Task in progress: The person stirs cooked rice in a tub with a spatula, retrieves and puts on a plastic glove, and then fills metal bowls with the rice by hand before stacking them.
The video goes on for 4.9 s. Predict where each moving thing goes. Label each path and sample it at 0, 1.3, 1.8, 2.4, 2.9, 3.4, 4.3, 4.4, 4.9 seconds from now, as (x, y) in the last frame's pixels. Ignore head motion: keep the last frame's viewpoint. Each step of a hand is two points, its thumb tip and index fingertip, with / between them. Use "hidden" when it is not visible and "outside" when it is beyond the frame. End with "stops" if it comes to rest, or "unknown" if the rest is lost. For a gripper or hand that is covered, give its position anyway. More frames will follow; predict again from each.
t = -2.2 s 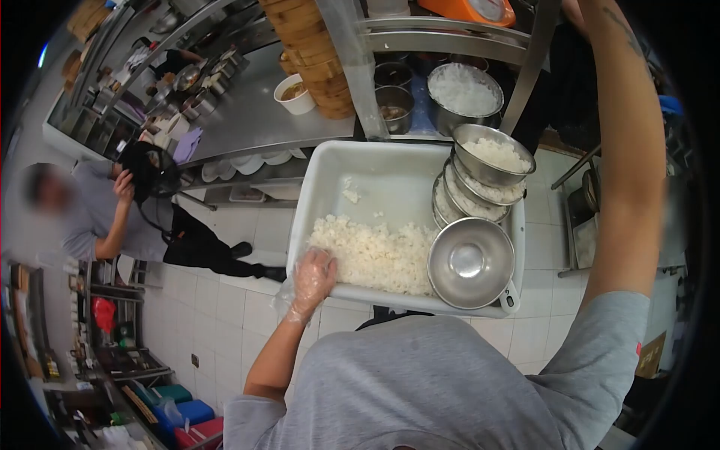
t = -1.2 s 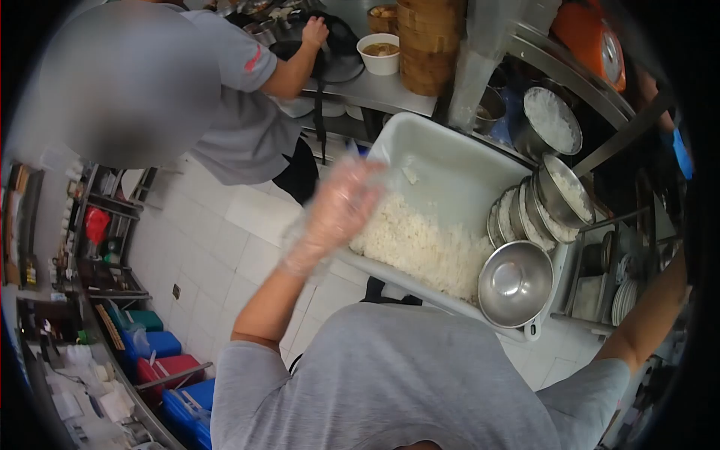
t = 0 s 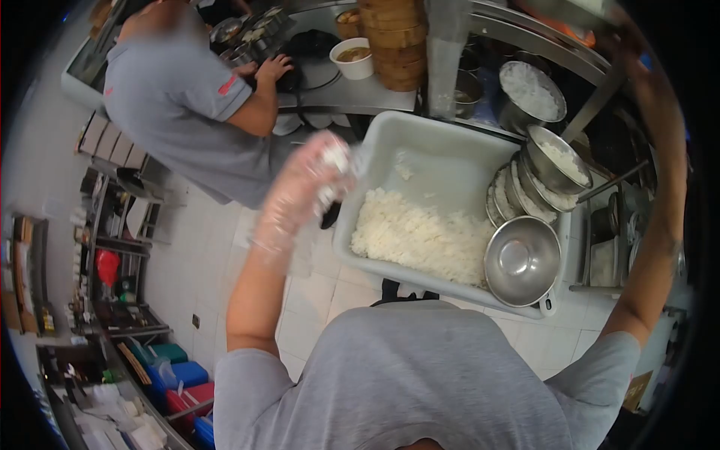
metal bowl: (571, 9) hidden hidden hidden (478, 123) (436, 178) (441, 181) stops
metal bowl: (522, 261) (522, 261) (522, 261) (522, 261) (522, 261) (522, 261) (514, 258) (512, 258) (478, 214)

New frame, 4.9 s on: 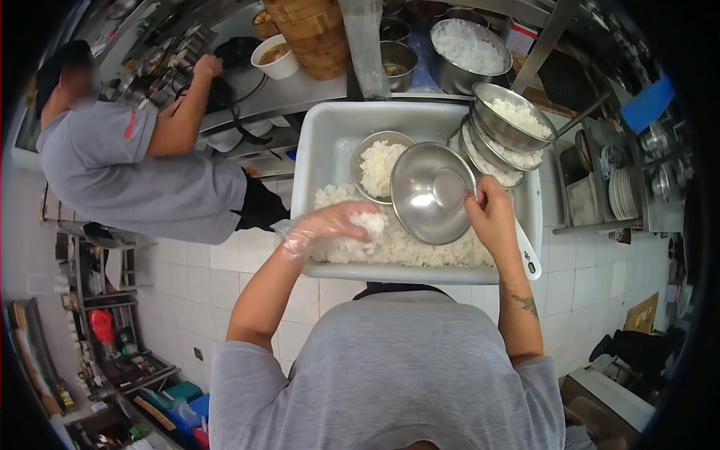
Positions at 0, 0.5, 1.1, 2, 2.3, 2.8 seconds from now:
metal bowl: (433, 193) (439, 192) (452, 205) (425, 216) (436, 213) (432, 216)
left hand: (372, 243)/(387, 222) (364, 207)/(340, 191) (389, 258)/(391, 227) (375, 198)/(369, 177) (359, 227)/(358, 207) (401, 217)/(405, 193)
right hand: (469, 195)/(484, 200) (479, 204)/(477, 204) (491, 222)/(502, 229) (460, 233)/(464, 227) (473, 234)/(476, 231) (467, 235)/(472, 232)

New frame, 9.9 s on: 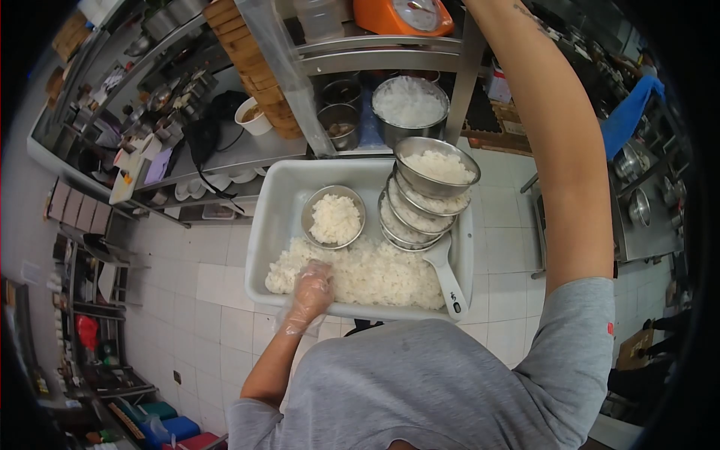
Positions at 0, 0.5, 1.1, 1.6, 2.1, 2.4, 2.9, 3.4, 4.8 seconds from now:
metal bowl: hidden hidden hidden (318, 196) (328, 222) (336, 212) (325, 211) stops
metal bowl: (436, 166) (436, 166) (436, 166) (436, 166) (436, 166) (436, 166) (436, 166) (436, 167) (337, 208)

